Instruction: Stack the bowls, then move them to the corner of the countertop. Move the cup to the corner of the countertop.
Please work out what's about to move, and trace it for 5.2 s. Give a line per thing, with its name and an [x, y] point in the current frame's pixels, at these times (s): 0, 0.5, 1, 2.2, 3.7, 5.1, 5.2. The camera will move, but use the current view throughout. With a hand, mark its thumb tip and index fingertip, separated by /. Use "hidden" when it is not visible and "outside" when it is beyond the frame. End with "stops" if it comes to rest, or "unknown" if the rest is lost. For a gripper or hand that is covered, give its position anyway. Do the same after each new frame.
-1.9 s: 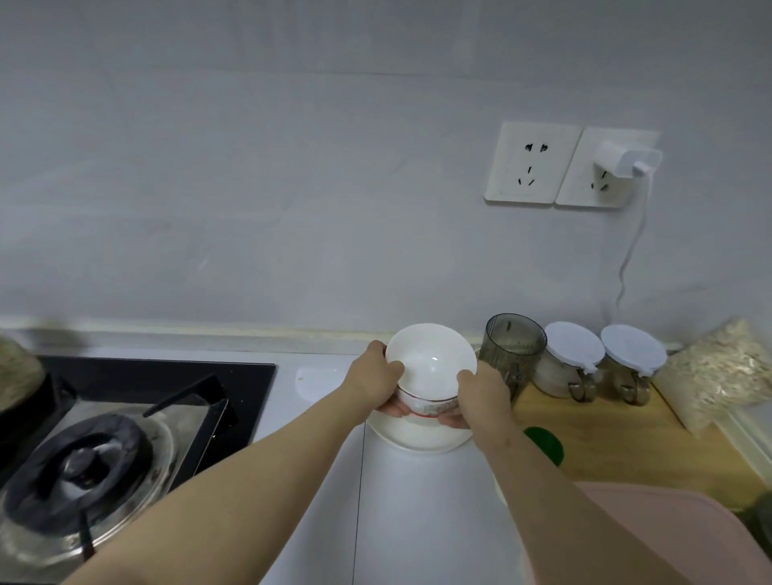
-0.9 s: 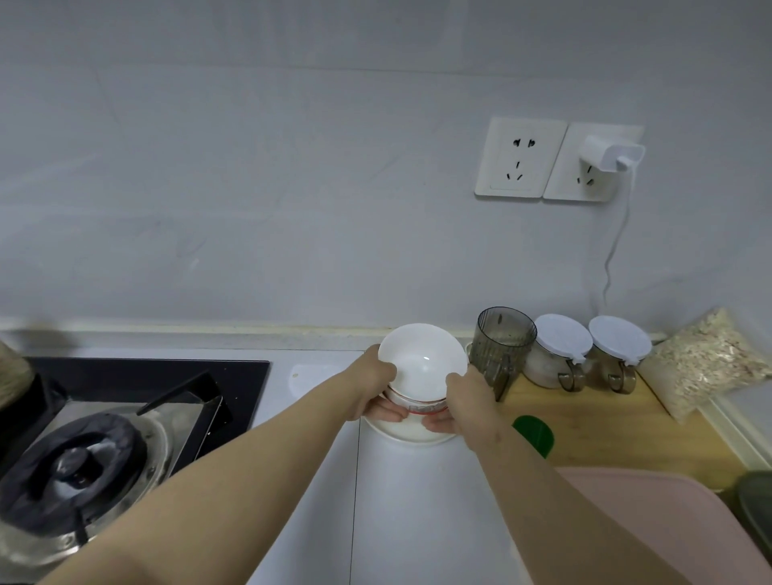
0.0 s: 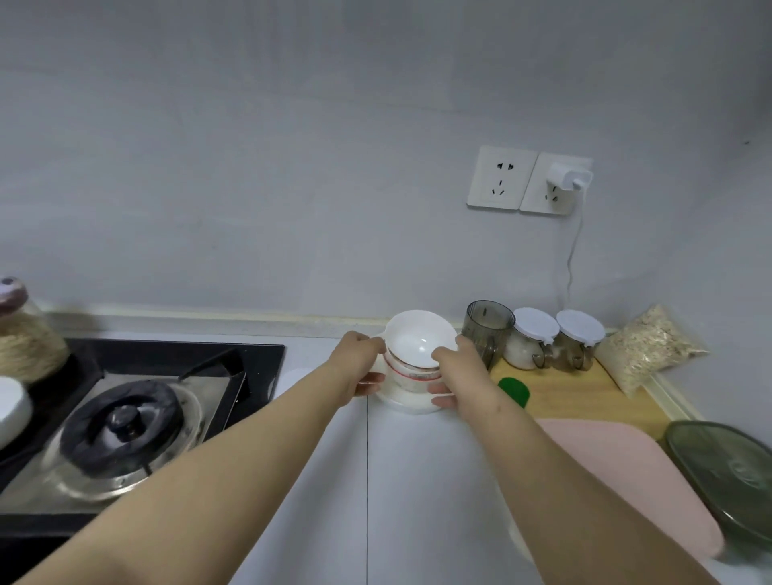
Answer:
left hand: [383, 345]/[378, 342] [259, 412]/[267, 411] outside unknown
right hand: [435, 353]/[447, 333] [319, 429]/[322, 414] outside unknown

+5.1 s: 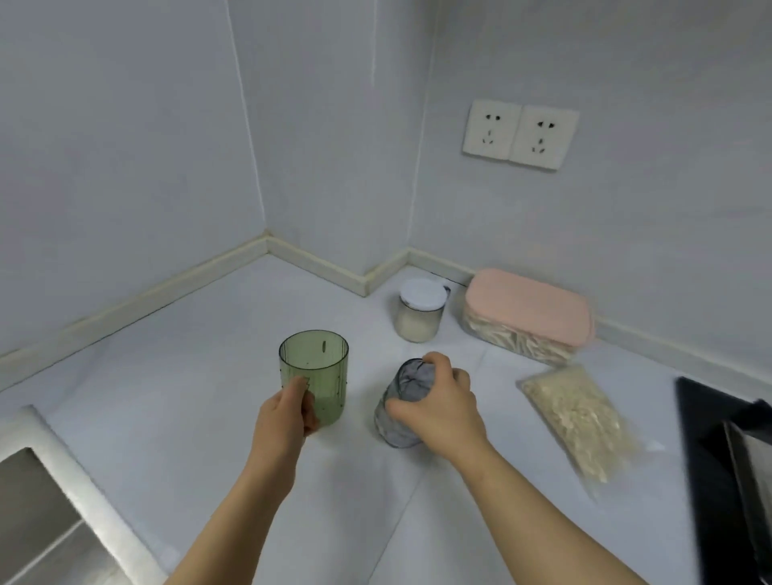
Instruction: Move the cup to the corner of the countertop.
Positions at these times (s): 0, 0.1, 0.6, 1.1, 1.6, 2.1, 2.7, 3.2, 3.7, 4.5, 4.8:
green ribbed cup: [315, 376] [353, 384] outside hidden hidden hidden hidden hidden hidden hidden hidden
gray faceted glass: [405, 403] [453, 420] outside hidden hidden hidden hidden hidden hidden hidden hidden
left hand: [302, 383]/[301, 404] [341, 392]/[337, 414] outside unknown
right hand: [393, 399]/[418, 353] [436, 412]/[467, 362] outside unknown

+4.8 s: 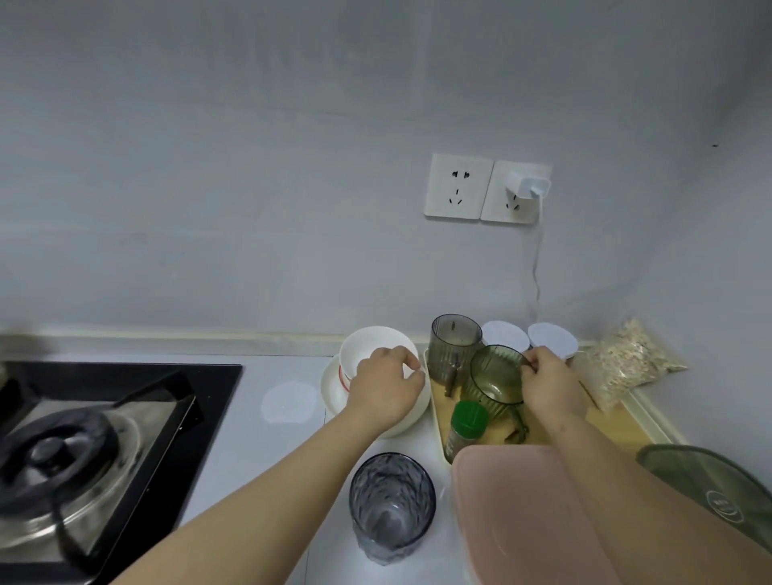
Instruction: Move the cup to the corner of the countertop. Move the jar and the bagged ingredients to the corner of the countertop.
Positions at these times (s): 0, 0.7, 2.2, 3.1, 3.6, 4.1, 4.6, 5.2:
green ribbed cup: [495, 381] [468, 388] stops
gray faceted glass: [392, 507] [392, 507] [494, 367] [524, 405] [521, 401] [522, 402] [522, 408] [495, 439]
left hand: [418, 366]/[418, 366] [390, 381]/[389, 370] [413, 333]/[432, 328] [475, 375]/[472, 372] [463, 375]/[464, 376] [463, 375]/[465, 378] [445, 355]/[449, 350] [106, 397]/[124, 379]
right hand: [528, 364]/[524, 359] [502, 369]/[501, 375] [476, 363]/[515, 307] [506, 417]/[533, 377] [510, 424]/[530, 373] [513, 424]/[537, 373] [509, 382]/[528, 352] [190, 403]/[200, 367]

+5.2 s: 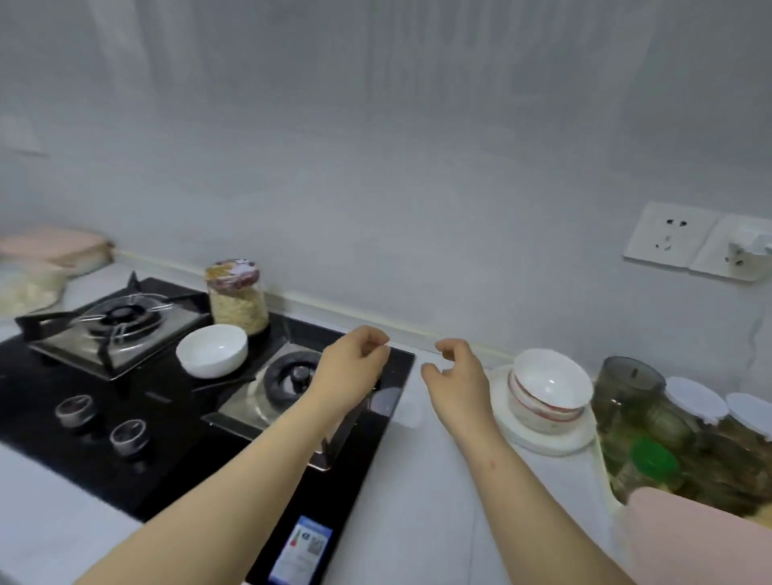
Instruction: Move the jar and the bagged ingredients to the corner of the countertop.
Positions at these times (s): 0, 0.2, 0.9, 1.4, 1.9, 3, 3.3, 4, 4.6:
left hand: [384, 343]/[390, 334] [263, 349]/[271, 344] outside outside outside outside outside outside outside
right hand: [429, 363]/[433, 340] [311, 366]/[314, 346] [11, 355]/[25, 336] outside outside outside outside outside outside

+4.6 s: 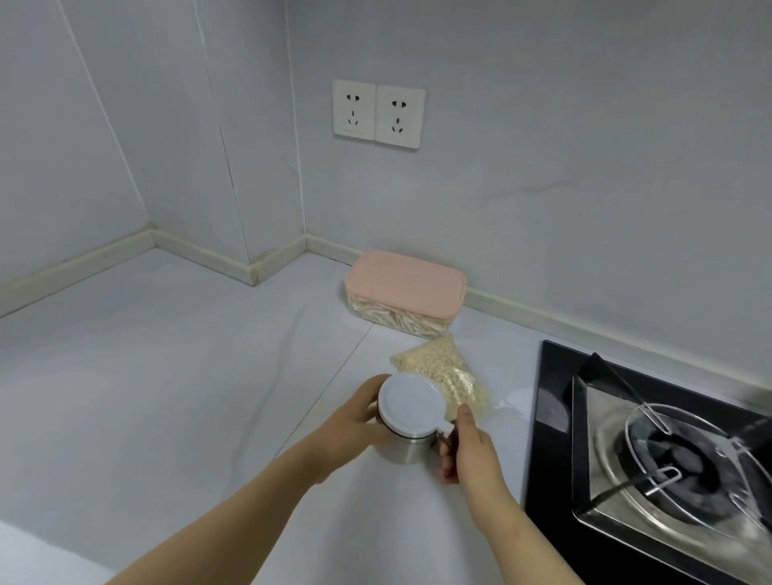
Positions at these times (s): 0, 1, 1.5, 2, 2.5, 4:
white-lidded jar with handle: [409, 417] [493, 449] [492, 442] [480, 421] [462, 408] [507, 413]
clear bag of oats: [446, 373] [453, 374] [440, 370] [400, 363] [395, 334] [423, 378]
left hand: [393, 437]/[409, 379] [445, 393]/[457, 377] [439, 401]/[449, 378] [406, 457]/[422, 399] [372, 321]/[385, 321] [429, 399]/[417, 379]
right hand: [461, 402]/[442, 446] [557, 443]/[535, 473] [558, 438]/[534, 467] [535, 418]/[513, 445] [487, 405]/[488, 433] [538, 437]/[541, 457]

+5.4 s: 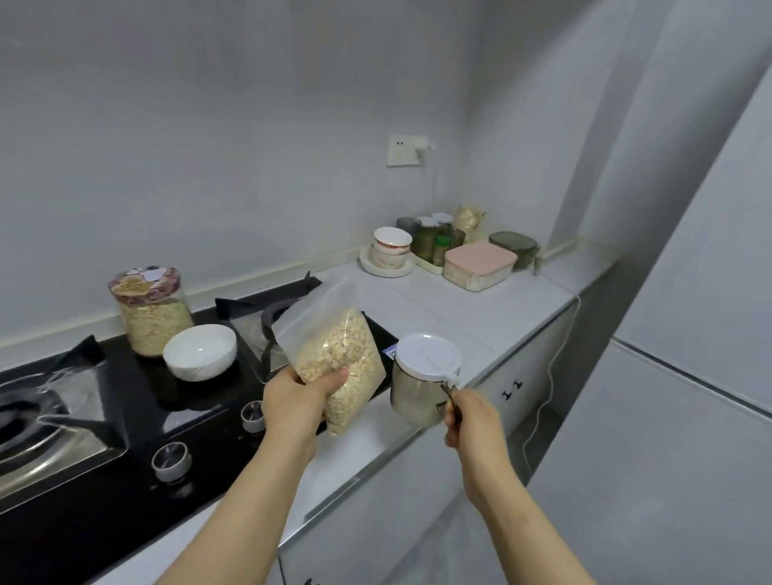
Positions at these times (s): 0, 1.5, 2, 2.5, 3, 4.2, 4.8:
white-lidded jar with handle: [423, 379] [474, 216] [487, 198] [483, 204] [478, 216] [481, 219] [488, 216]
clear bag of oats: [334, 358] [432, 250] [467, 246] [467, 246] [467, 246] [467, 246] [470, 255]
left hand: [348, 370]/[330, 355] [424, 266]/[420, 267] [456, 204]/[438, 191] [465, 223]/[454, 219] [464, 235]/[449, 231] [456, 227]/[448, 222] [446, 261]/[443, 257]
right hand: [453, 396]/[449, 411] [479, 233]/[485, 232] [492, 209]/[496, 209] [486, 215]/[487, 215] [478, 230]/[479, 229] [481, 230]/[477, 230] [460, 249]/[465, 251]

